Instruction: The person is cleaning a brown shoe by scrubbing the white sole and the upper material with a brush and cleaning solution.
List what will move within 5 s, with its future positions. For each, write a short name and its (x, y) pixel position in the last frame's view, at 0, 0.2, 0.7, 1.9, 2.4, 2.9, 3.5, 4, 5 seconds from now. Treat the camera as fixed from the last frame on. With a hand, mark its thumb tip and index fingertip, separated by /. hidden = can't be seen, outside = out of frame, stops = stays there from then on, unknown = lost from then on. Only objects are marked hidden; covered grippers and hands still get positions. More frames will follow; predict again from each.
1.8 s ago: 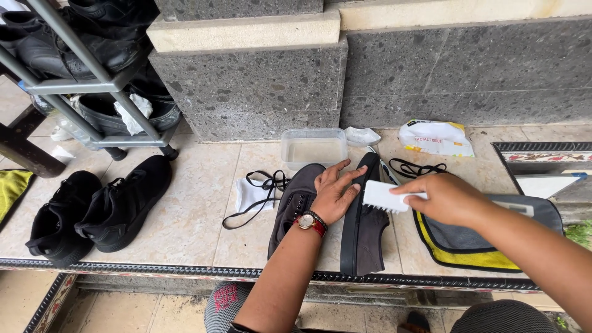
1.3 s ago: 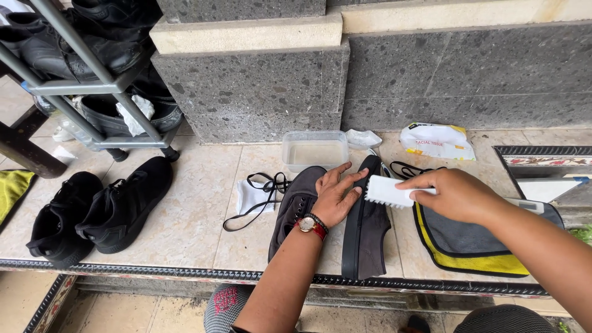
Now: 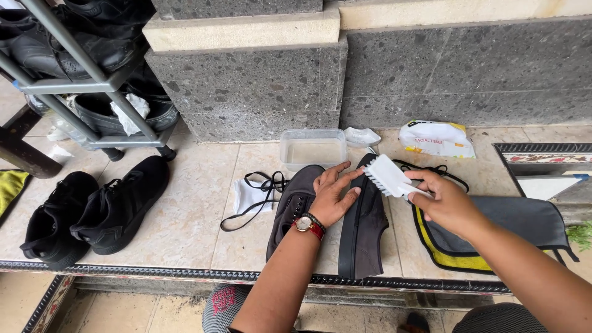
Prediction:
white scrub brush: (395, 181) (395, 193) (405, 179) (400, 192) (408, 174) (394, 205) (404, 182) (394, 219) (397, 230)
right hand: (411, 197)/(406, 175) (418, 205)/(406, 186) (425, 186)/(411, 168) (418, 196)/(403, 181) (423, 180)/(413, 165) (412, 210)/(396, 195) (420, 189)/(408, 172) (414, 221)/(394, 206) (415, 232)/(395, 218)

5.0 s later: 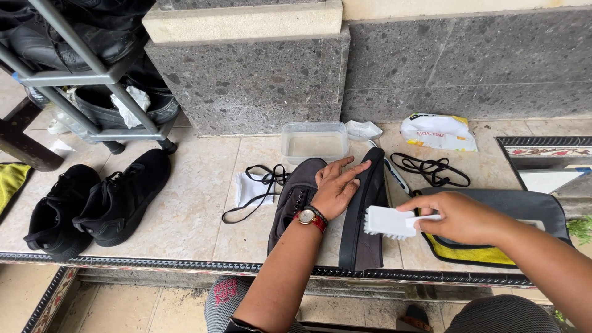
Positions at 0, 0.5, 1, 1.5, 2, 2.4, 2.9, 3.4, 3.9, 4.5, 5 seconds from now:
white scrub brush: (399, 223) (395, 190) (400, 217) (398, 203) (404, 177) (397, 216) (397, 190) (396, 225) (392, 213) (401, 186) (403, 210)
right hand: (417, 225)/(397, 211) (413, 196)/(399, 180) (422, 218)/(403, 203) (417, 206)/(402, 193) (422, 184)/(411, 170) (415, 220)/(398, 207) (415, 200)/(400, 183) (417, 227)/(397, 213) (411, 215)/(393, 202) (420, 191)/(408, 178) (424, 215)/(407, 202)

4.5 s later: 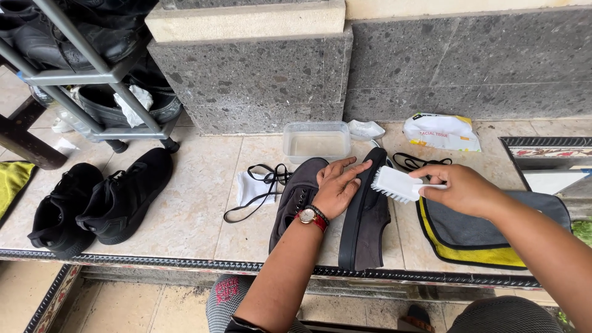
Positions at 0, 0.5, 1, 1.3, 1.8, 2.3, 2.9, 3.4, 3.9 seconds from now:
white scrub brush: (404, 186) (406, 210) (404, 187) (405, 205) (408, 176) (404, 213) (407, 192) (414, 186) (409, 206)
right hand: (423, 191)/(411, 178) (427, 215)/(410, 202) (421, 193)/(410, 178) (424, 211)/(409, 197) (425, 183)/(414, 169) (423, 216)/(405, 202) (423, 200)/(413, 186) (433, 193)/(420, 177) (427, 210)/(412, 197)

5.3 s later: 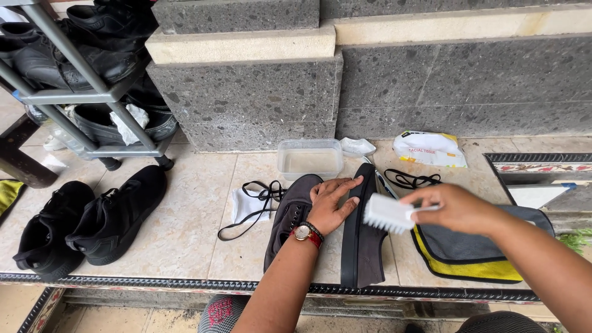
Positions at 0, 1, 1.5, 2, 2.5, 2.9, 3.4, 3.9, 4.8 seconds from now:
white scrub brush: (396, 214) (404, 174) (398, 188) (396, 200) (392, 233) (397, 188) (390, 226) (395, 191) (392, 197)
right hand: (415, 220)/(400, 204) (414, 180)/(410, 170) (411, 193)/(402, 180) (411, 207)/(401, 192) (408, 236)/(391, 222) (411, 194)/(402, 180) (408, 231)/(392, 216) (411, 198)/(400, 183) (406, 204)/(397, 189)

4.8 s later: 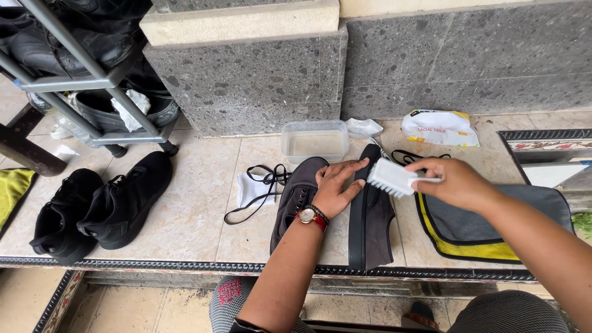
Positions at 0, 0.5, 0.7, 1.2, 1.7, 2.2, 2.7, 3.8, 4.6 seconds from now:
white scrub brush: (400, 179) (397, 222) (401, 203) (399, 219) (399, 184) (399, 234) (396, 202) (399, 232) (400, 230)
right hand: (415, 186)/(405, 171) (414, 224)/(397, 212) (423, 211)/(406, 190) (417, 225)/(400, 210) (415, 190)/(404, 175) (417, 233)/(399, 222) (413, 209)/(400, 194) (417, 232)/(398, 221) (418, 230)/(400, 219)

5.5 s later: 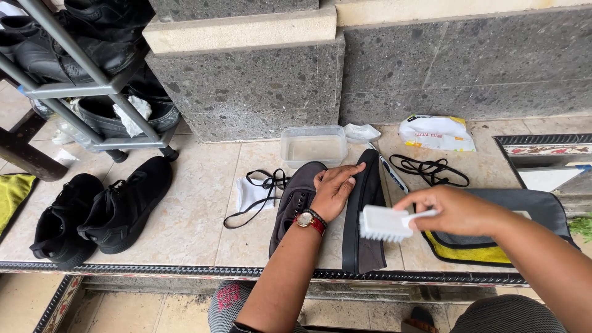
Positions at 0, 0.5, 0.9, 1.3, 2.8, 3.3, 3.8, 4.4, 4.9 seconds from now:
white scrub brush: (394, 223) (389, 220) (393, 226) (393, 168) (374, 140) (328, 147) (322, 122) (329, 121) (386, 167)
dark brown canvas shoe: (363, 206) (362, 204) (356, 211) (354, 213) (356, 213) (357, 216) (357, 213) (355, 213) (350, 213)
left hand: (351, 179)/(363, 167) (359, 180)/(364, 165) (356, 183)/(355, 165) (349, 184)/(351, 168) (350, 180)/(353, 169) (354, 181)/(356, 170) (355, 179)/(356, 168) (356, 180)/(353, 170) (351, 185)/(343, 171)
right hand: (413, 227)/(393, 212) (407, 221)/(393, 208) (415, 225)/(402, 211) (406, 180)/(405, 164) (388, 151)/(383, 135) (338, 151)/(337, 143) (336, 130)/(333, 119) (345, 132)/(343, 122) (400, 177)/(398, 167)

